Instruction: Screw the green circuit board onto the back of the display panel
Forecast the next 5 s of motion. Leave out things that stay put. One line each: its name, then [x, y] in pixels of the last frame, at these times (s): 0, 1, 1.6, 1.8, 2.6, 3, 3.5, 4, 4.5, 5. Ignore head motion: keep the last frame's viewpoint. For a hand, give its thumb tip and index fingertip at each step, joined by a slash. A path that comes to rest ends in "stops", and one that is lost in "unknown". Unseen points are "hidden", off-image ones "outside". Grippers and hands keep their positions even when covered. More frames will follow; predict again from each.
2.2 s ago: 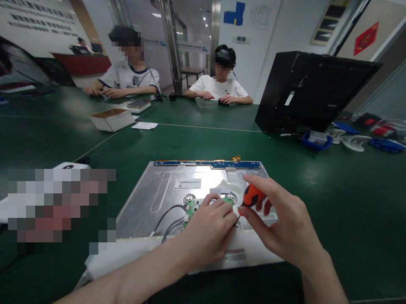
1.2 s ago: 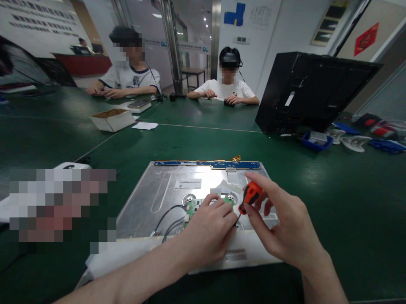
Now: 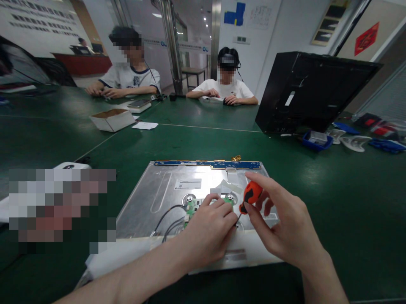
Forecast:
right hand: [250, 207]/[245, 178] [251, 205]/[247, 178] [252, 206]/[243, 179] [250, 207]/[249, 187] [250, 205]/[250, 171] [246, 206]/[244, 186] [247, 207]/[249, 185] [251, 206]/[244, 180] [248, 204]/[241, 180] [246, 206]/[244, 186]

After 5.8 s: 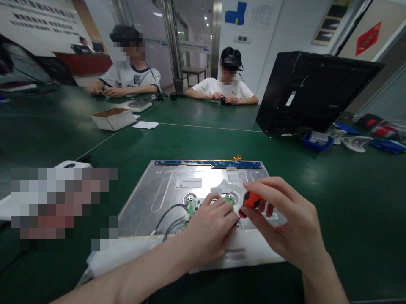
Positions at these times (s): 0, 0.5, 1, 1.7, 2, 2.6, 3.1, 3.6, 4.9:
right hand: [250, 206]/[244, 190] [247, 207]/[249, 189] [251, 206]/[251, 190] [251, 206]/[247, 184] [252, 206]/[246, 182] [254, 204]/[245, 184] [249, 209]/[254, 189] stops

